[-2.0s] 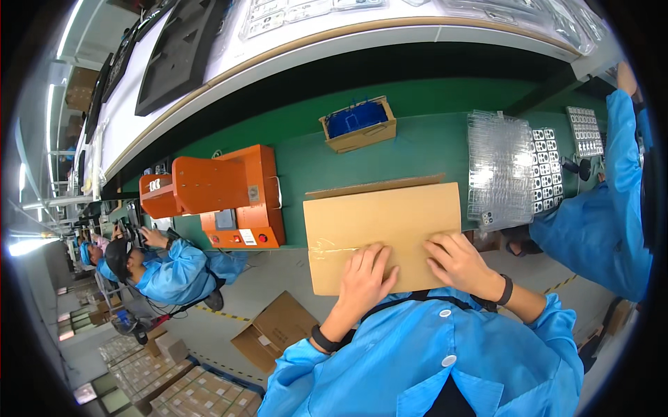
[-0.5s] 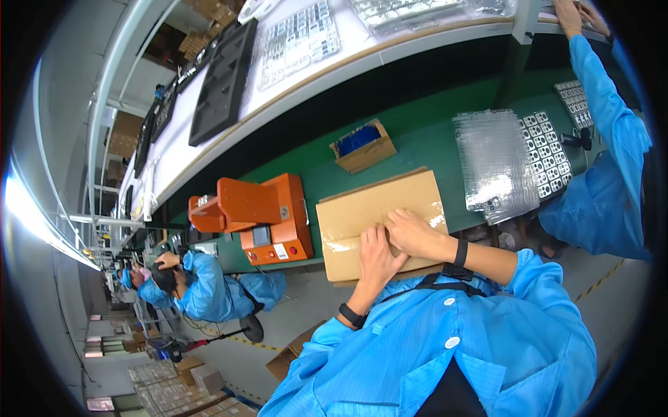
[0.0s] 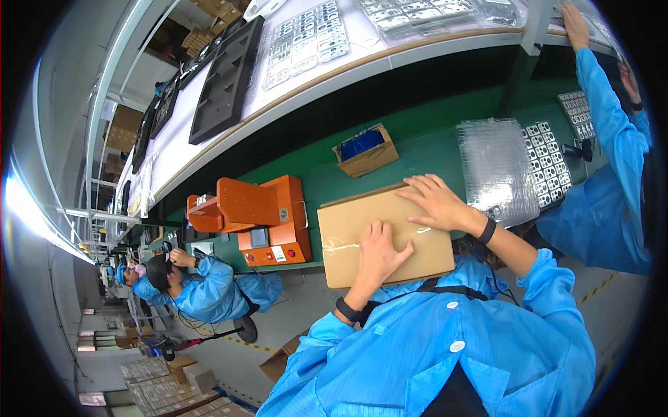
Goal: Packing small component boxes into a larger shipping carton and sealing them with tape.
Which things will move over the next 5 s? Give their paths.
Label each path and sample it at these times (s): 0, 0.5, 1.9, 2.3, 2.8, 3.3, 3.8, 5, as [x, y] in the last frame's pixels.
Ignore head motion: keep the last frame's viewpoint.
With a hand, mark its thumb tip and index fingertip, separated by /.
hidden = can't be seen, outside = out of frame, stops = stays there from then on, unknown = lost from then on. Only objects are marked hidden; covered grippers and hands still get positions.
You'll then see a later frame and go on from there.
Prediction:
large brown cardboard carton: [385, 236] [388, 226] [387, 227] [389, 226] [391, 222] [390, 223] [385, 225] [383, 225]
left hand: [408, 242]/[389, 234] [430, 243]/[410, 229] [381, 239]/[369, 238] [346, 240]/[339, 238] [343, 253]/[336, 238] [336, 242]/[323, 251] [412, 275]/[407, 265] [412, 229]/[396, 234]
right hand: [411, 219]/[402, 192] [409, 213]/[402, 183] [394, 206]/[391, 187] [393, 204]/[393, 188] [393, 198]/[396, 186] [394, 197]/[401, 186] [407, 210]/[403, 183] [440, 214]/[409, 185]

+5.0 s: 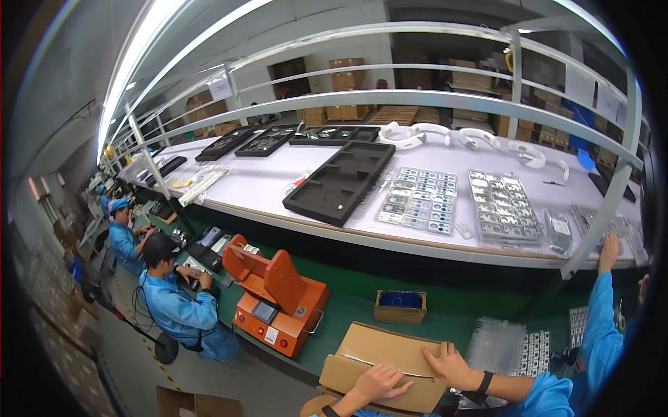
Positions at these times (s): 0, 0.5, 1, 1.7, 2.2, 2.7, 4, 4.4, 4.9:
large brown cardboard carton: [386, 368] [387, 363] [385, 367] [389, 374] [391, 372] [392, 375] [395, 378] [398, 375] [390, 369]
left hand: [410, 381]/[395, 379] [413, 374]/[399, 372] [412, 386]/[400, 383] [427, 376]/[434, 363] [422, 381]/[438, 367] [418, 376]/[435, 366] [424, 380]/[437, 375] [423, 379]/[433, 376] [424, 379]/[436, 371]
right hand: [432, 379]/[423, 348] [438, 377]/[426, 343] [437, 382]/[447, 345] [430, 388]/[445, 363] [414, 402]/[426, 389] [413, 393]/[428, 379] [407, 387]/[419, 376] [407, 385]/[421, 369] [411, 390]/[430, 372]

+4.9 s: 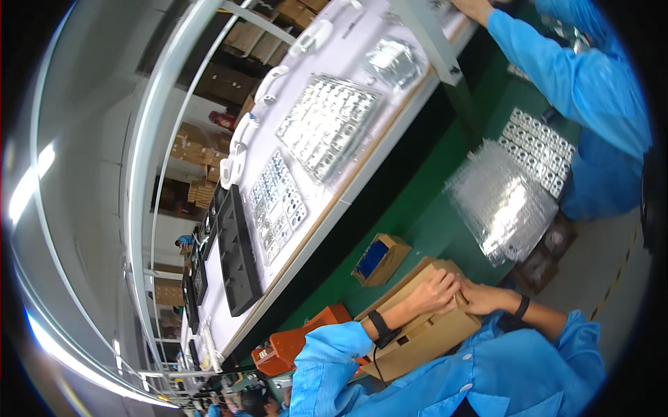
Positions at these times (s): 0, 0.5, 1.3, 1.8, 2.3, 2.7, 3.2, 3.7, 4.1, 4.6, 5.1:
large brown cardboard carton: [417, 321] [420, 325] [434, 298] [433, 291] [422, 278] hidden hidden hidden [438, 270] [413, 317] [423, 311]
thin black tweezers: [352, 27] [352, 27] [352, 27] [352, 27] [352, 27] [352, 32] [353, 37] [353, 42] [329, 46] [428, 193] [472, 285]
left hand: [452, 298]/[452, 284] [454, 295]/[452, 283] [455, 290]/[454, 284] [460, 296]/[458, 285] [462, 299]/[461, 288] [458, 314]/[466, 294] [456, 297]/[461, 280] [459, 292]/[463, 276] [465, 303]/[467, 288] [453, 291]/[448, 279] [447, 298]/[440, 275]
right hand: [456, 311]/[457, 275] [464, 304]/[461, 279] [466, 300]/[464, 281] [475, 304]/[466, 292] [346, 43]/[354, 43] [358, 18]/[355, 19] [358, 35]/[355, 37] [360, 41]/[353, 39] [333, 46]/[339, 45] [414, 194]/[425, 190] [466, 285]/[469, 285]

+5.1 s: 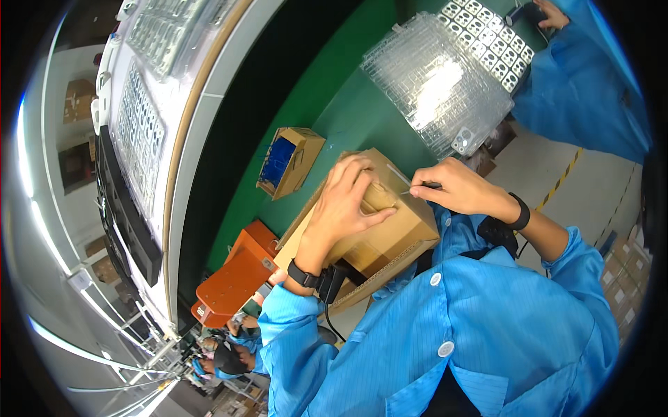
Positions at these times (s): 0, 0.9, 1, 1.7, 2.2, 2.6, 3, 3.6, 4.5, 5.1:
large brown cardboard carton: [360, 229] [360, 218] [360, 220] [364, 222] [359, 222] [359, 221] [360, 221] [353, 224] [338, 248] [339, 258]
thin black tweezers: [420, 188] [411, 188] [411, 185] [431, 188] [422, 189] [413, 191] [413, 184] [415, 180] [414, 237] [385, 271]
left hand: [389, 207]/[376, 178] [384, 206]/[376, 184] [384, 206]/[376, 184] [384, 199]/[385, 190] [382, 196]/[375, 187] [388, 197]/[377, 186] [382, 192]/[379, 194] [393, 190]/[370, 199] [325, 300]/[325, 296] [319, 305]/[323, 299]
right hand: [415, 191]/[417, 189] [413, 193]/[415, 192] [417, 194]/[419, 192] [433, 194]/[435, 193] [424, 194]/[426, 194] [416, 197]/[421, 197] [412, 192]/[416, 192] [416, 186]/[418, 185] [431, 220]/[433, 223] [405, 245]/[403, 243]

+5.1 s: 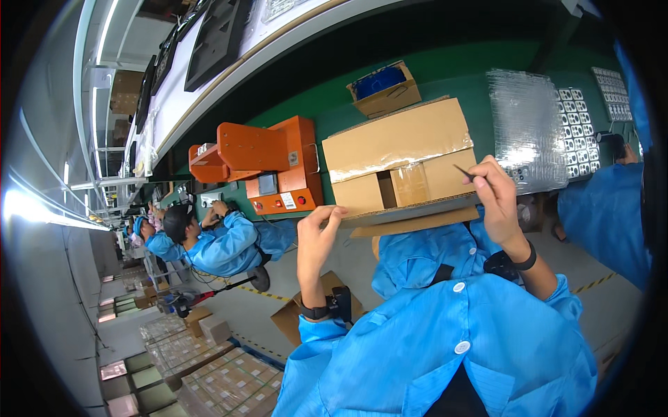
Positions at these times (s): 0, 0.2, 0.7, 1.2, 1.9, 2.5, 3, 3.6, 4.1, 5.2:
large brown cardboard carton: [402, 167] [395, 169] [355, 164] [374, 169] [388, 160] [374, 164] [372, 169] [375, 167] [377, 168] [353, 161]
thin black tweezers: [467, 173] [433, 197] [336, 208] [293, 207] [315, 193] [330, 190] [340, 182] [343, 172] [348, 182] [322, 215]
left hand: [336, 208]/[339, 208] [348, 204]/[348, 194] [332, 207]/[340, 201] [286, 203]/[293, 200] [320, 190]/[323, 187] [338, 185]/[341, 180] [345, 178]/[349, 174] [344, 177]/[341, 171] [345, 186]/[346, 186] [346, 212]/[317, 217]
right hand: [474, 181]/[470, 182] [436, 202]/[431, 192] [340, 215]/[343, 201] [392, 217]/[392, 175] [386, 201]/[398, 170] [389, 178]/[393, 151] [392, 180]/[374, 143] [394, 180]/[372, 145] [395, 180]/[373, 146] [369, 117]/[374, 108]

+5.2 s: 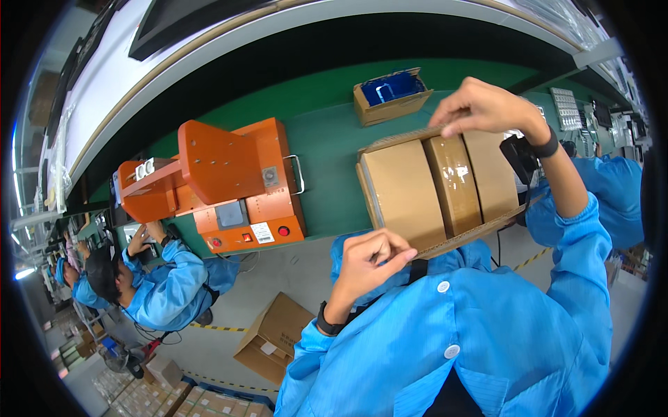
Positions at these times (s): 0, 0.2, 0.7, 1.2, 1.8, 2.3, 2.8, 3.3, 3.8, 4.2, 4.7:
large brown cardboard carton: [438, 191] [446, 186] [442, 180] [445, 176] [453, 178] [459, 176] [429, 181] [439, 174] [444, 179] [428, 180] [447, 171]
thin black tweezers: [375, 259] [375, 278] [370, 281] [400, 210] [429, 221] [359, 237] [360, 223] [360, 212] [360, 203] [367, 217] [366, 217]
left hand: [407, 250]/[369, 262] [409, 269]/[370, 275] [403, 281]/[366, 280] [413, 207]/[398, 225] [439, 211]/[425, 208] [375, 221]/[358, 231] [337, 192]/[335, 211] [385, 205]/[352, 218] [380, 203]/[362, 217] [381, 221]/[360, 233] [378, 216]/[356, 229]
right hand: [447, 136]/[439, 124] [430, 114]/[426, 107] [389, 98]/[403, 90] [418, 121]/[425, 115] [486, 197]/[483, 181] [534, 168]/[538, 162] [512, 165]/[513, 158] [468, 191]/[491, 178] [511, 160]/[529, 150] [496, 168]/[511, 183] [520, 166]/[533, 178]

